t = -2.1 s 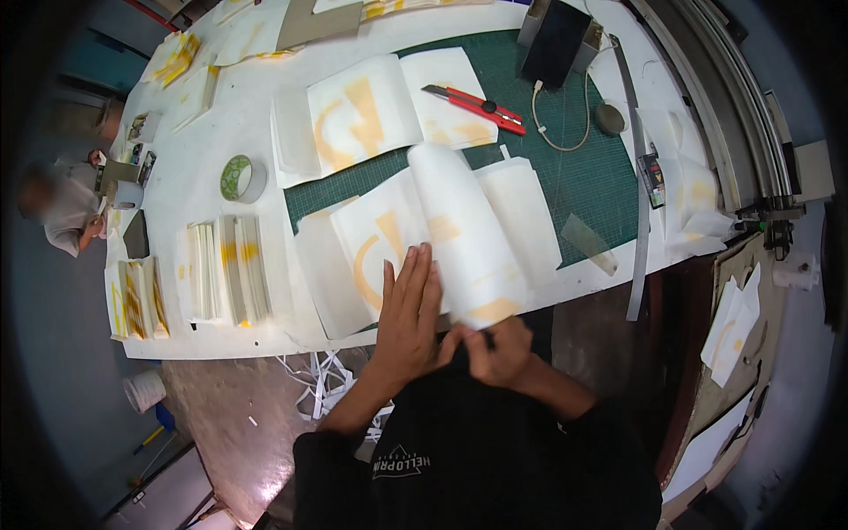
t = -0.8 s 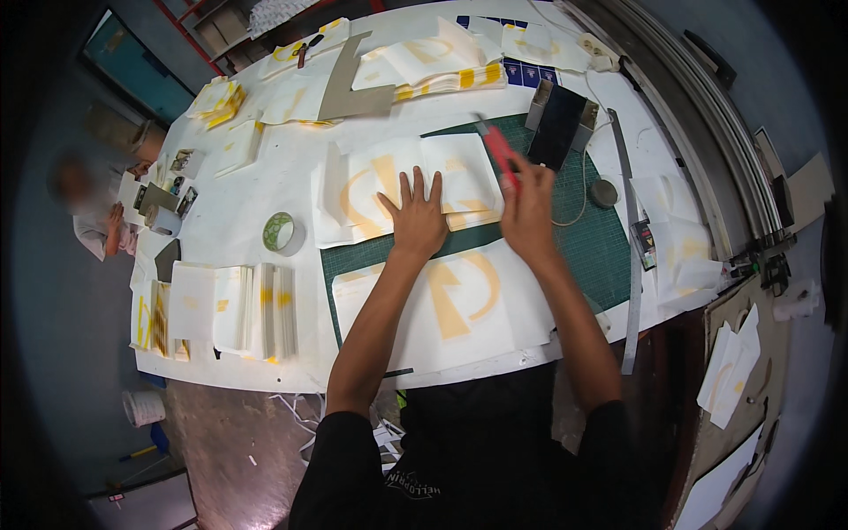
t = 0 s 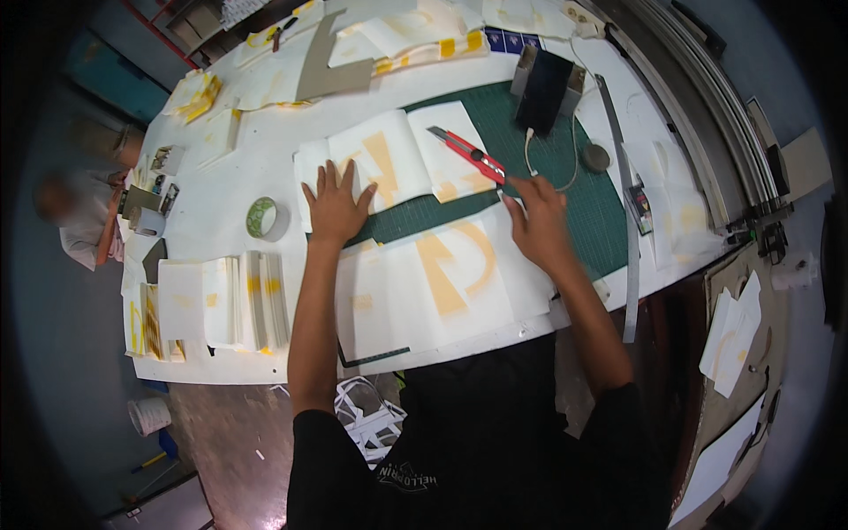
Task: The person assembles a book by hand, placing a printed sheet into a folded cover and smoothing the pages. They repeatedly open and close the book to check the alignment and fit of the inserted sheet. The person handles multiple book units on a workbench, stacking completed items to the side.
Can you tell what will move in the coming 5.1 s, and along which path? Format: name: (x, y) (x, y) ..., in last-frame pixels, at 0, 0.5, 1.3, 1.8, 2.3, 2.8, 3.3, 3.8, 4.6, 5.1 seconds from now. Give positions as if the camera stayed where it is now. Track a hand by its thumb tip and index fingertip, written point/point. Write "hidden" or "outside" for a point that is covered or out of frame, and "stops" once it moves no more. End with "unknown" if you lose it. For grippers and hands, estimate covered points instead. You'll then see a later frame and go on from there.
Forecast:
right hand: (504, 202)/(510, 180) (523, 264)/(538, 247) (524, 269)/(543, 253) (518, 275)/(541, 265) (514, 276)/(540, 265) (521, 278)/(537, 263) (529, 289)/(541, 273) (471, 329)/(475, 297) (507, 314)/(497, 306) (504, 317)/(495, 298)

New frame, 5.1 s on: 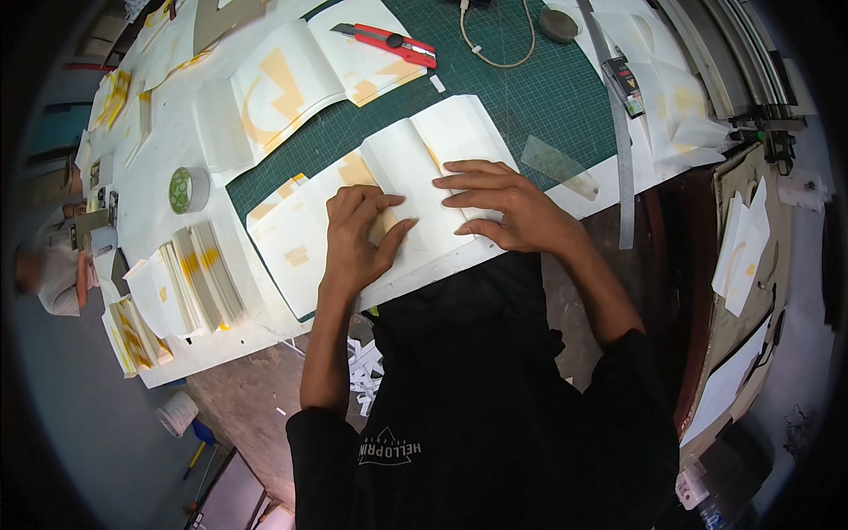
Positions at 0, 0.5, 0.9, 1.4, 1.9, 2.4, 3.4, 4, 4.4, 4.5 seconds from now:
left hand: (408, 224)/(398, 202) (412, 225)/(400, 200) (414, 224)/(401, 201) (411, 221)/(401, 180) (415, 226)/(404, 185) (384, 207)/(368, 175) (435, 219)/(448, 179) (420, 210)/(410, 166) (426, 210)/(412, 167) (432, 215)/(412, 169)
right hand: (465, 230)/(449, 209) (470, 234)/(454, 211) (472, 236)/(451, 208) (474, 236)/(454, 213) (444, 179)/(434, 153) (435, 175)/(436, 122) (494, 216)/(523, 184) (458, 238)/(463, 221) (529, 177)/(551, 153) (554, 171)/(580, 156)

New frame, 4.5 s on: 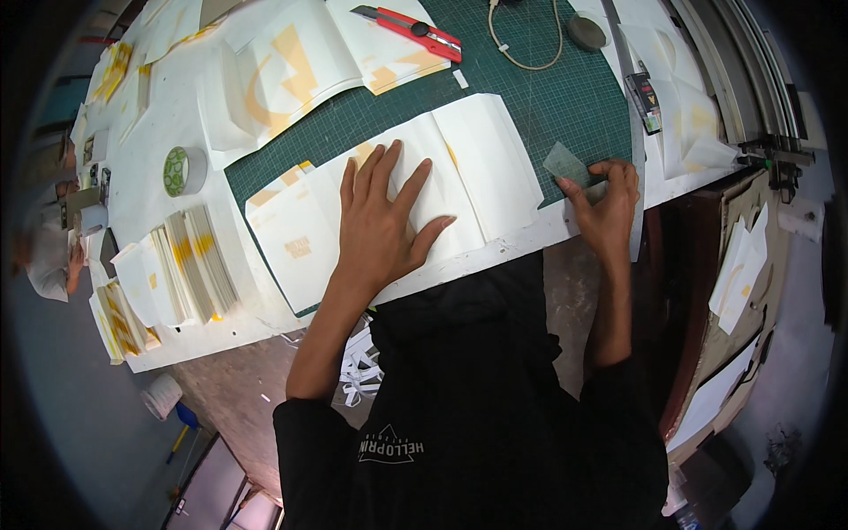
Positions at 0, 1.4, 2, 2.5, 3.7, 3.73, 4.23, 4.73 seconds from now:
white cover sheet with yellow logo: (391, 199) (392, 200) (391, 202) (395, 200) (401, 127) (401, 134) (385, 190) (398, 209)
clear plastic scraper: (575, 174) (557, 210) (580, 179) stops
left hand: (442, 214)/(426, 165) (409, 195)/(404, 162) (385, 189)/(379, 157) (411, 190)/(446, 154) (219, 119)/(245, 107) (217, 132)/(244, 117) (268, 228)/(269, 217) (298, 243)/(249, 208)
right hand: (567, 179)/(594, 167) (558, 220)/(552, 207) (476, 253)/(480, 211) (494, 241)/(495, 219) (544, 204)/(535, 181) (550, 199)/(542, 178) (535, 179)/(530, 164) (501, 189)/(509, 178)

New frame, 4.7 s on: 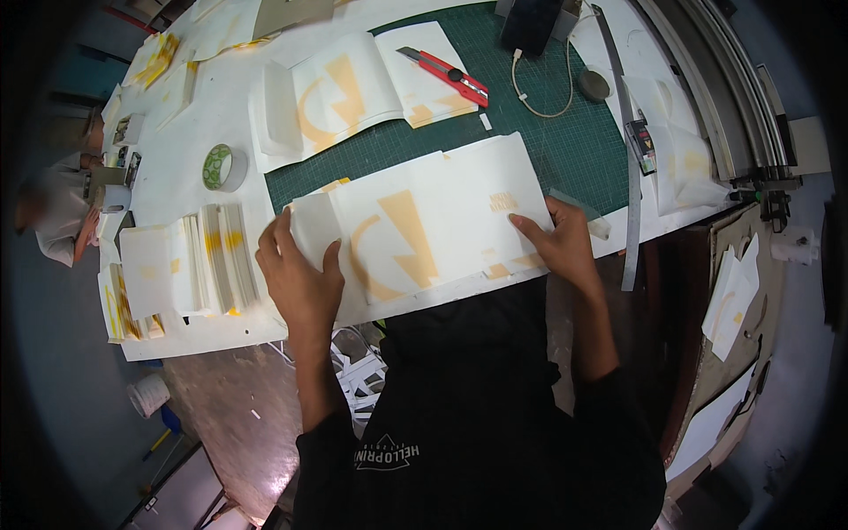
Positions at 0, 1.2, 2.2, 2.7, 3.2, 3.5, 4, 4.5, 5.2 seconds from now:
left hand: (329, 250)/(290, 209) (381, 256)/(370, 218) (428, 237)/(386, 197) unknown
right hand: (515, 220)/(522, 212) (515, 225)/(520, 214) (516, 224)/(520, 214) (517, 224)/(520, 214) (515, 222)/(520, 213) (532, 233)/(539, 216) (541, 269)/(550, 253) (533, 282)/(545, 264) (530, 284)/(544, 267)

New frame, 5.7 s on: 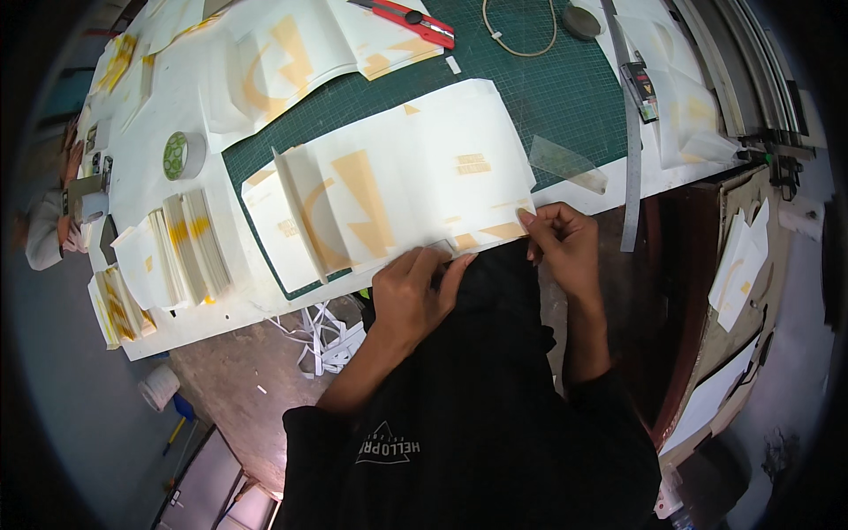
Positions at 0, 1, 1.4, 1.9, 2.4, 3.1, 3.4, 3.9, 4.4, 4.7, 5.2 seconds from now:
white cover sheet with yellow logo: (396, 187) (406, 181) (408, 180) (405, 182) (406, 183) (406, 182) (406, 182) (405, 182) (385, 183) (381, 190) (377, 195)
left hand: (463, 258)/(447, 258) (386, 203)/(356, 165) (400, 207)/(364, 161) stops
right hand: (522, 214)/(527, 224) (532, 192)/(539, 206) (515, 195)/(530, 190) stops

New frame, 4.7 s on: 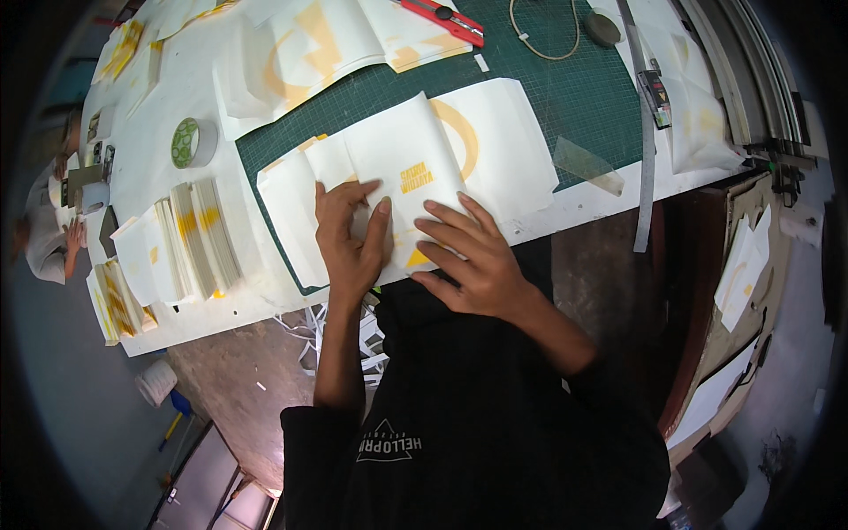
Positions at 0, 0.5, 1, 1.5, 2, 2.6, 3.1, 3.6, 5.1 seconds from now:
clear plastic scraper: (588, 166) (588, 166) (588, 166) (588, 166) (588, 166) (588, 166) (588, 166) (588, 166) (476, 207)
left hand: (382, 205)/(370, 182) (375, 209)/(381, 200) (377, 208)/(384, 197) (381, 207)/(388, 195) (403, 235)/(392, 197) (409, 242)/(393, 192) (410, 247)/(389, 192) (411, 248)/(389, 195) (407, 249)/(389, 177)
right hand: (431, 261)/(427, 244) (461, 219)/(469, 198) (462, 220)/(467, 196) (470, 223)/(471, 192) (478, 214)/(476, 182) (481, 214)/(480, 182) (479, 212)/(479, 174) (436, 126)/(451, 92) (485, 215)/(478, 194)

